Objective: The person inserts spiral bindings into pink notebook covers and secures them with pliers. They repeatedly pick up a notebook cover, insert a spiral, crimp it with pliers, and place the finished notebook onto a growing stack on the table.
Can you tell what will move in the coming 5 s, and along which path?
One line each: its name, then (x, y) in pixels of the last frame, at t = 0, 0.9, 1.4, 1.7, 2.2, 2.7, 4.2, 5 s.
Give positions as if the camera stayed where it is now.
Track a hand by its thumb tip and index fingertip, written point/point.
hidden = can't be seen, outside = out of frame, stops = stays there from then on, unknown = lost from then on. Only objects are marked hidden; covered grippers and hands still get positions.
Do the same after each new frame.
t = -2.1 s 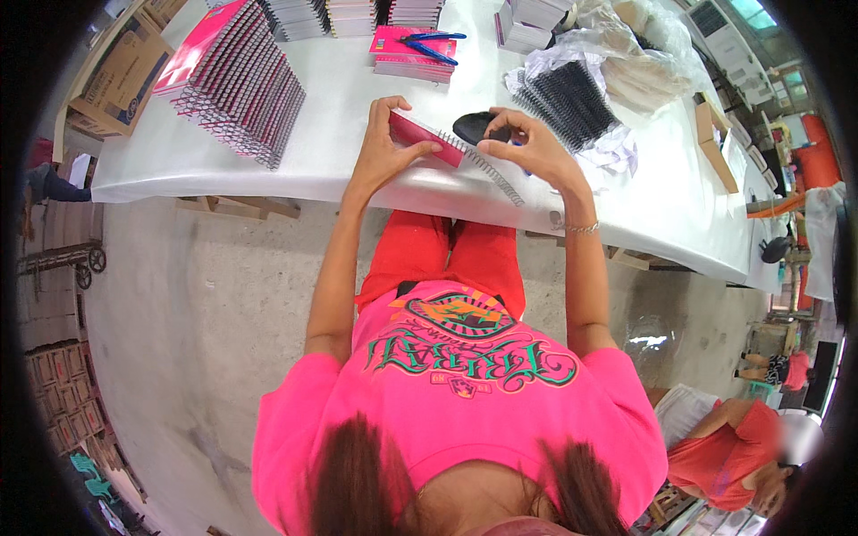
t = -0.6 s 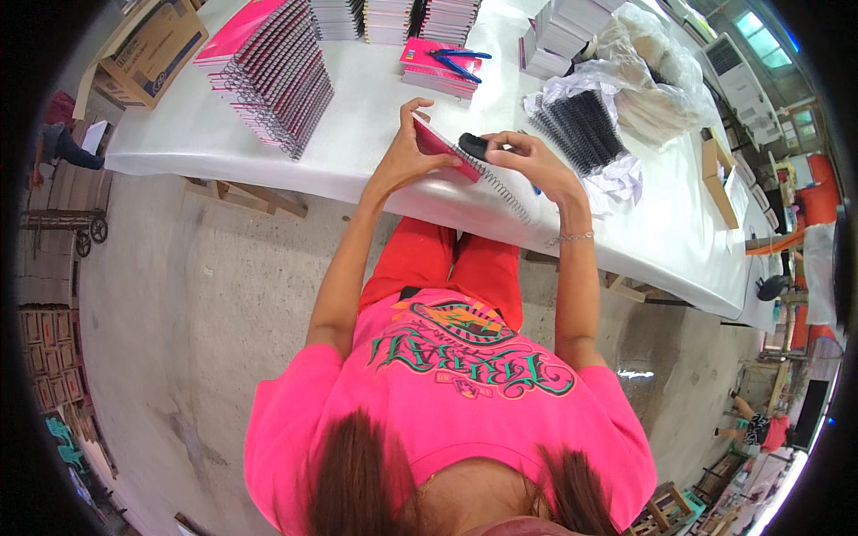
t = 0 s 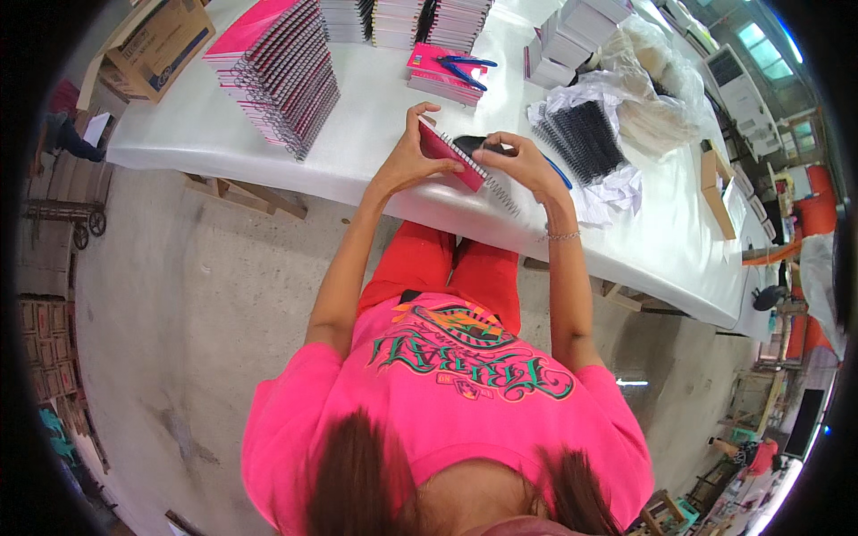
pink notebook: (452, 157) (454, 159) (469, 155) (460, 160) (474, 155) (439, 124) (265, 16) (265, 16)
pink notebook: (444, 64) (444, 64) (444, 64) (444, 64) (444, 64) (444, 64) (444, 64) (456, 103)
black spiral coil: (473, 166) (466, 156) (477, 145) (478, 151) (479, 142) (442, 100) (289, 22) (289, 22)
black rubber pad: (477, 147) (476, 134) (493, 136) stops
blue-handled pliers: (554, 169) (554, 169) (544, 163) (479, 172) (444, 182) (531, 174) (567, 171) (567, 171)
blue-handled pliers: (463, 67) (463, 67) (463, 67) (463, 67) (463, 67) (463, 67) (472, 69) (481, 75)
left hand: (463, 173)/(435, 108) (466, 170)/(439, 114) (444, 143)/(440, 137) (443, 150)/(443, 140) (435, 152)/(443, 139) (409, 119)/(405, 107) (413, 49)/(400, 47) (416, 95)/(406, 82)
right hand: (479, 155)/(481, 157) (471, 143)/(480, 136) (530, 177)/(556, 153) (469, 195)/(497, 156) (436, 203)/(451, 167) (522, 191)/(529, 162) (472, 85)/(477, 76) (478, 114)/(479, 100)

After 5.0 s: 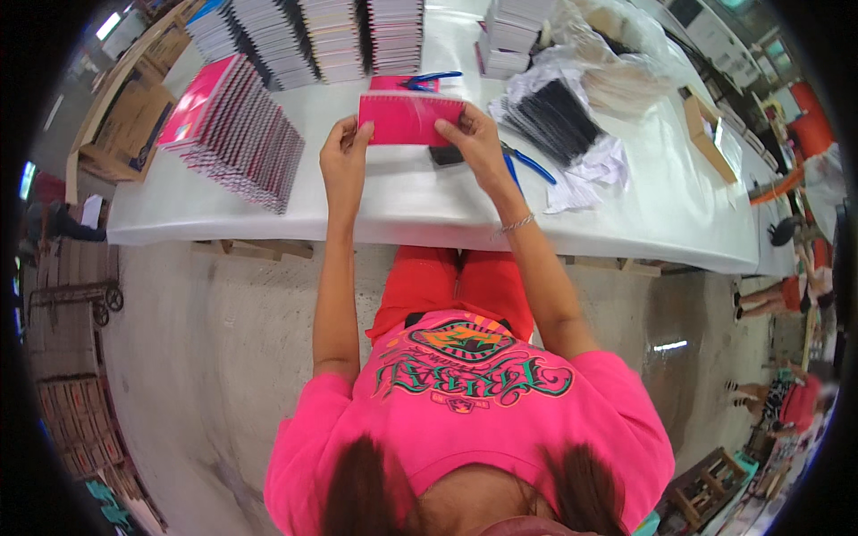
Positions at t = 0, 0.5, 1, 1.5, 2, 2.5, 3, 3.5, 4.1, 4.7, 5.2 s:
pink notebook: (412, 119) (435, 171) (436, 169) (437, 170) (437, 166) (438, 165) (442, 162) (402, 169) stops
black spiral coil: hidden hidden hidden (592, 137) (491, 159) (497, 162) (498, 157) (478, 185) (469, 189) (475, 178) (465, 187)
left hand: (370, 124)/(359, 112) (437, 168)/(445, 156) (484, 174)/(450, 157) (482, 170)/(447, 156) (480, 170)/(450, 156) (479, 170)/(449, 153) (452, 158)/(433, 137) (406, 168)/(378, 149) (417, 175)/(379, 146) (419, 173)/(383, 143) (419, 176)/(384, 138)
right hand: (436, 124)/(435, 109) (561, 135)/(561, 120) (581, 127)/(584, 122) (599, 119)/(593, 110) (494, 166)/(493, 154) (490, 162)/(488, 161) (481, 158)/(484, 155) (444, 161)/(449, 134) (467, 163)/(460, 158) (455, 175)/(451, 166) (445, 170)/(450, 158)

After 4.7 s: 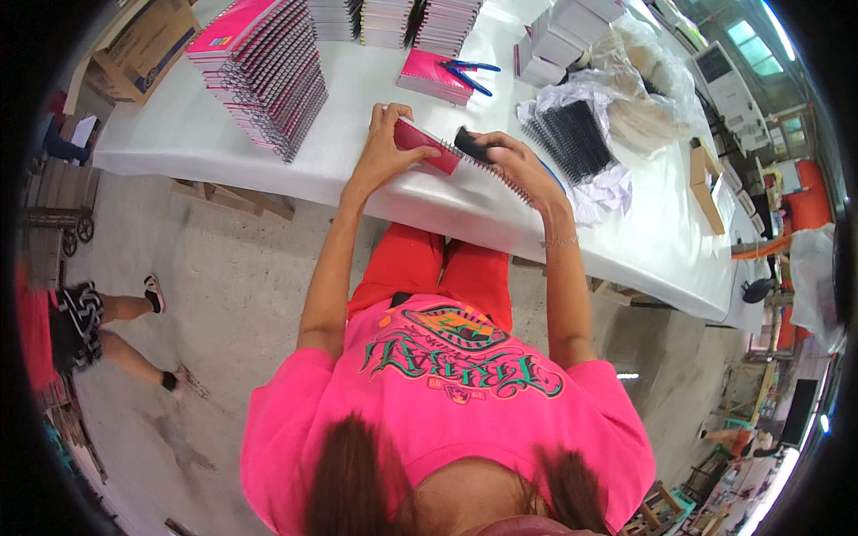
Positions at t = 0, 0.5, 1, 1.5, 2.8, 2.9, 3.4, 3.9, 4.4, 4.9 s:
pink notebook: (426, 146) (427, 144) (429, 144) (429, 143) (429, 144) (431, 141) (471, 153) (468, 149) (467, 151) (455, 146)
black spiral coil: (495, 172) (481, 178) (481, 170) (467, 159) (439, 145) (443, 141) (477, 143) (473, 136) (472, 135) (455, 130)
black rubber pad: (476, 146) (470, 140) (459, 142) (453, 128) (452, 132) (454, 129) (471, 126) stops
blue-handled pliers: (546, 172) (546, 172) (546, 172) (546, 172) (546, 172) (546, 172) (533, 168) (445, 173) (440, 176) (455, 198)
left hand: (438, 154)/(410, 115) (438, 156)/(412, 110) (438, 153)/(416, 110) (439, 153)/(413, 91) (437, 151)/(418, 94) (436, 151)/(418, 94) (439, 141)/(435, 124) (434, 141)/(436, 130) (424, 147)/(433, 132) (416, 149)/(424, 135)
right hand: (477, 164)/(472, 154) (467, 157)/(473, 147) (476, 138)/(466, 141) (457, 136)/(457, 134) (445, 129)/(446, 128) (444, 133)/(446, 130) (523, 181)/(542, 159) (433, 193)/(454, 158) (428, 194)/(447, 161) (445, 182)/(431, 176)

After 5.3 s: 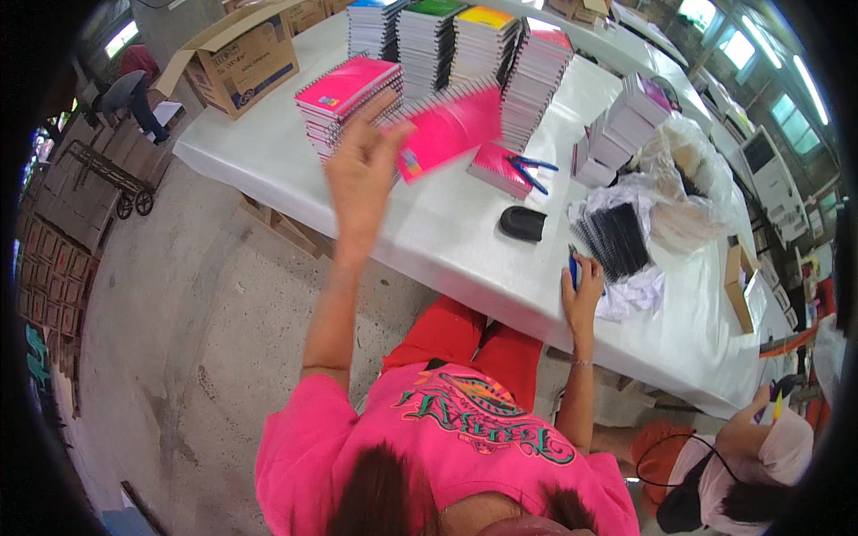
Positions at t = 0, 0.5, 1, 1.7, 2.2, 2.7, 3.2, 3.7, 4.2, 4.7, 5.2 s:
pink notebook: (446, 130) (338, 37) (309, 37) (342, 87) (347, 85) (346, 78) stops
black spiral coil: (440, 98) (361, 10) (339, 29) (362, 92) stops
left hand: (403, 132)/(393, 105) (305, 3)/(319, 3) outside (398, 55)/(401, 72) (398, 56)/(406, 73) (556, 248)/(594, 231) (589, 414)/(608, 408) (593, 423)/(601, 418) (582, 385)/(600, 379) (475, 220)/(481, 214) (489, 161)/(463, 154)

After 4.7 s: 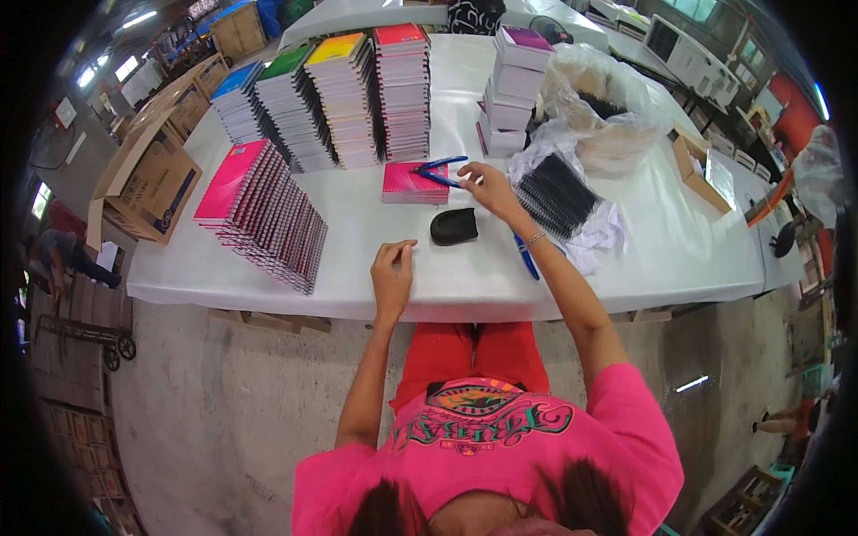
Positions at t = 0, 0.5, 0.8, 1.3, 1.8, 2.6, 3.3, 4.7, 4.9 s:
pink notebook: (414, 178) (414, 178) (414, 178) (414, 178) (385, 181) (395, 270) (392, 268) (392, 261) (393, 258)
blue-handled pliers: (438, 170) (439, 167) (503, 50) (529, 37) stops
left hand: (410, 246)/(413, 238) (402, 181)/(377, 185) (400, 187)/(378, 190) (401, 185)/(380, 189) (367, 188)/(353, 189) (405, 274)/(420, 253) (423, 269)/(411, 253) (430, 263)/(423, 250) (428, 260)/(421, 249)
right hand: (460, 182)/(461, 172) (455, 179)/(455, 175) (525, 74)/(523, 61) (545, 43)/(544, 34) (539, 212)/(537, 199) (576, 205)/(581, 198) (594, 191)/(596, 187) (440, 256)/(437, 244) (439, 260)/(436, 249)

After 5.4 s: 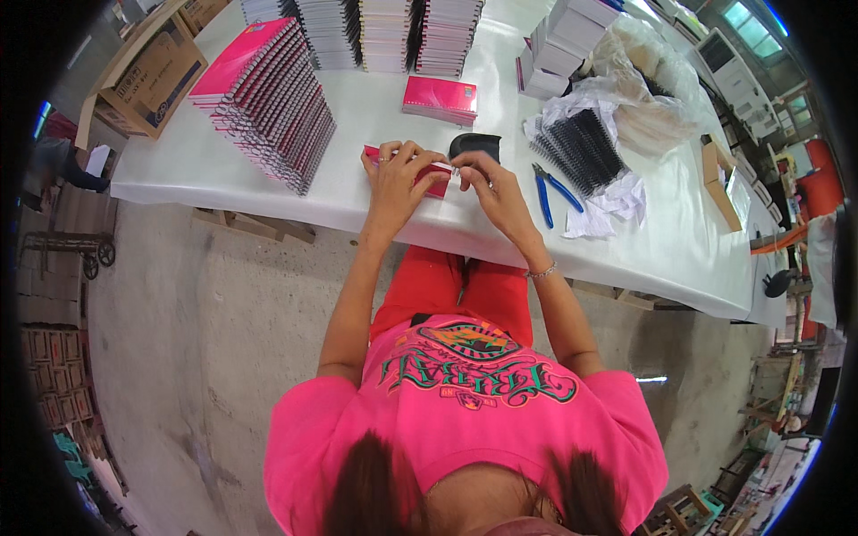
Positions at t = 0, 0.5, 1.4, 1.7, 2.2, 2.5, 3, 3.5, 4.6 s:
pink notebook: (409, 170) (410, 169) (410, 172) (412, 171) (416, 170) (400, 173) (413, 176) (420, 183) (421, 185)
black spiral coil: (476, 178) (477, 177) (495, 176) (494, 169) (488, 178) (489, 193) (497, 206) (489, 221) (471, 208)
black rubber pad: (475, 147) (475, 147) (475, 147) (475, 147) (470, 153) (462, 156) (463, 154) (468, 185) (456, 174)
left hand: (444, 178)/(440, 163) (447, 177)/(443, 161) (439, 170)/(439, 150) (428, 166)/(403, 139) (425, 172)/(392, 148) (409, 177)/(375, 154) (422, 185)/(391, 154) (434, 193)/(403, 155) (434, 197)/(405, 141)
right hand: (464, 173)/(459, 170) (468, 177)/(462, 165) (449, 165)/(458, 156) (449, 162)/(454, 158) (472, 153)/(468, 138) (480, 185)/(476, 161) (469, 173)/(469, 156) (494, 194)/(481, 190) (468, 186)/(462, 179)

